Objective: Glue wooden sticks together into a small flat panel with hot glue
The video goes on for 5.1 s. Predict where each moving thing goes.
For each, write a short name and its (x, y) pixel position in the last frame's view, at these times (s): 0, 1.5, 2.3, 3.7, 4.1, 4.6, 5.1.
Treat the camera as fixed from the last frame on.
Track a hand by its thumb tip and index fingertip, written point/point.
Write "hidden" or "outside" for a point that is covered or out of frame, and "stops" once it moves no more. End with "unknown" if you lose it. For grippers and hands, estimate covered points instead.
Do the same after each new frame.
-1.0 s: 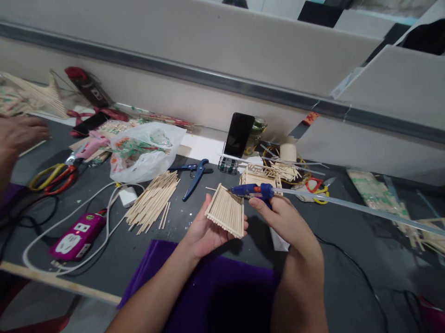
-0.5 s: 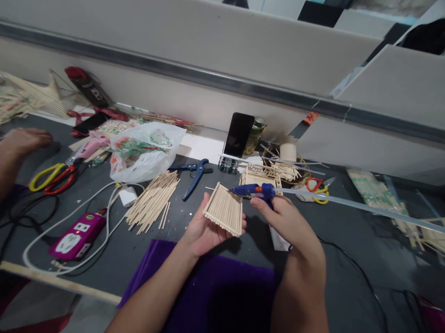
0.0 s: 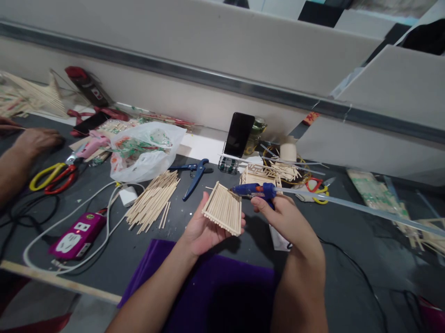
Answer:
left hand: (207, 192)/(238, 206) (203, 190)/(235, 204) (202, 190)/(233, 201) (207, 194)/(232, 199) (210, 196)/(232, 196) (217, 204)/(233, 197) (227, 221)/(237, 204)
right hand: (252, 196)/(253, 206) (253, 197)/(253, 203) (253, 197)/(255, 207) (252, 198)/(254, 205) (251, 198)/(253, 204) (255, 195)/(251, 197) (249, 198)/(243, 194)

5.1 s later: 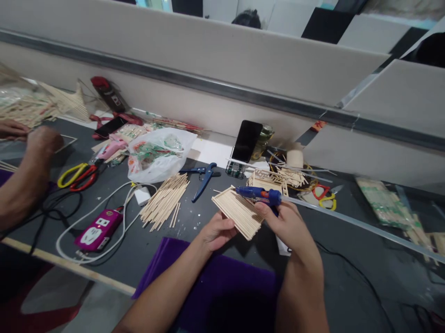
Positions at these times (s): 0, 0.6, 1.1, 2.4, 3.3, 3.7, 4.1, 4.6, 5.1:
blue hot glue gun: (264, 195) (265, 197) (265, 196) (265, 196) (262, 199) (260, 200) (258, 202) (258, 202) (264, 199)
right hand: (257, 202)/(251, 198) (258, 203)/(253, 201) (258, 202)/(255, 201) (256, 203)/(254, 203) (254, 207)/(250, 207) (253, 210)/(250, 211) (251, 212)/(248, 215) (250, 212)/(246, 214) (255, 207)/(251, 214)

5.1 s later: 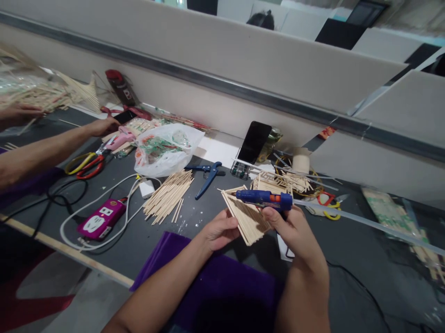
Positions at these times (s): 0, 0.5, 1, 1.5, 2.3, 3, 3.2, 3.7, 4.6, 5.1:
wooden stick panel: (245, 216) (236, 205) (228, 196) (226, 200) (218, 206) (216, 211) (216, 214) stops
blue hot glue gun: (271, 199) (284, 190) (300, 216) (275, 234) (260, 241) (259, 243) (261, 244) (259, 243) (264, 240) (267, 239)
left hand: (240, 222)/(252, 207) (227, 211)/(240, 196) (227, 211)/(235, 190) (222, 225)/(231, 190) (216, 233)/(228, 188) (213, 239)/(226, 193) (214, 248)/(226, 197) (212, 249)/(228, 197) (210, 249)/(229, 200) (207, 250)/(225, 198)
right hand: (263, 206)/(257, 213) (274, 197)/(267, 207) (294, 220)/(279, 220) (270, 240)/(260, 243) (256, 248)/(246, 246) (256, 251)/(249, 253) (258, 251)/(253, 257) (257, 250)/(251, 256) (259, 247)/(253, 252) (262, 244)/(256, 249)

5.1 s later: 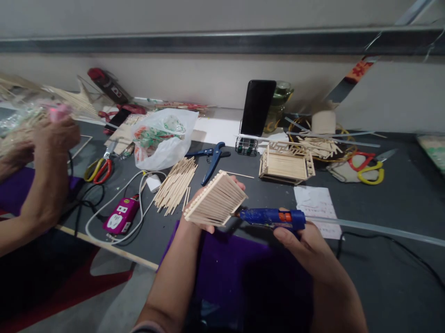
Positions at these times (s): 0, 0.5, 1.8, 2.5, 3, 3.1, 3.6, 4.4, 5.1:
wooden stick panel: (217, 200) (218, 201) (221, 195) (222, 194) (222, 195) (222, 195) (221, 195) (222, 195) (224, 193)
blue hot glue gun: (279, 218) (282, 216) (292, 213) (283, 216) (288, 213) (284, 216) (288, 212) (290, 210) (288, 214)
left hand: (209, 237)/(226, 180) (210, 237)/(225, 180) (215, 231)/(229, 175) (216, 235)/(233, 175) (213, 231)/(231, 175) (214, 231)/(232, 174) (214, 231)/(232, 175) (214, 231)/(232, 175) (219, 228)/(237, 177)
right hand: (272, 225)/(267, 230) (276, 223)/(269, 224) (283, 220)/(273, 221) (277, 224)/(271, 226) (280, 221)/(278, 229) (278, 224)/(275, 230) (280, 221)/(276, 227) (281, 218)/(277, 223) (279, 221)/(277, 222)

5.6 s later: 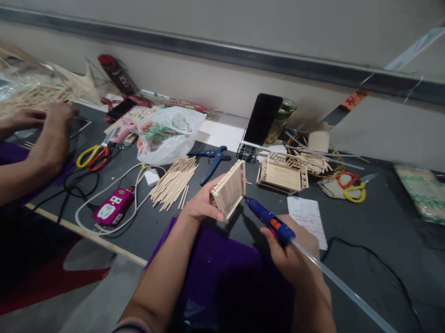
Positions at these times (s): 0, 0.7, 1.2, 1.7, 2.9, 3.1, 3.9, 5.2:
wooden stick panel: (229, 190) (228, 189) (226, 188) (223, 186) (219, 183) (219, 183) (215, 188) (217, 175)
blue hot glue gun: (274, 223) (272, 223) (274, 224) (275, 229) (268, 236) (266, 235) (272, 232) (369, 264)
left hand: (223, 222)/(239, 175) (222, 220)/(236, 173) (220, 219)/(236, 174) (218, 216)/(231, 168) (214, 212)/(225, 166) (214, 212)/(224, 165) (210, 219)/(219, 168) (201, 178)/(222, 160)
right hand: (264, 226)/(269, 229) (261, 228)/(267, 231) (264, 229)/(268, 230) (263, 234)/(267, 235) (257, 245)/(261, 244) (257, 245)/(261, 244) (263, 240)/(270, 250) (333, 245)/(330, 242)

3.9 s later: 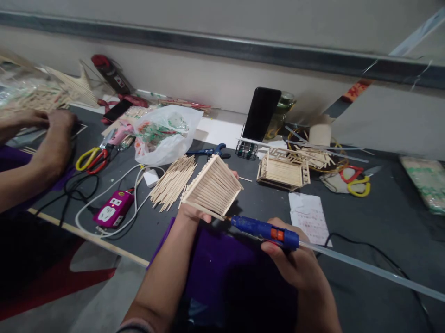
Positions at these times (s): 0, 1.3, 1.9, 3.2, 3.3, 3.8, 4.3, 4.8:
wooden stick panel: (213, 188) (215, 175) (216, 186) (252, 216) (252, 217) (246, 209) (246, 207) (235, 189)
blue hot glue gun: (271, 233) (375, 263) (333, 242) (391, 280) stops
left hand: (208, 220)/(217, 167) (198, 178)/(220, 159) (201, 198)/(228, 165) (252, 208)/(249, 186) (252, 209)/(247, 184) (248, 201)/(239, 175) (247, 200)/(238, 174) (232, 182)/(225, 173)
right hand: (264, 240)/(271, 249) (337, 242)/(334, 238) (331, 233)/(331, 243) (260, 206)/(255, 208) (260, 205)/(254, 208) (264, 198)/(259, 196) (292, 197)/(285, 202) (356, 212)/(346, 213)

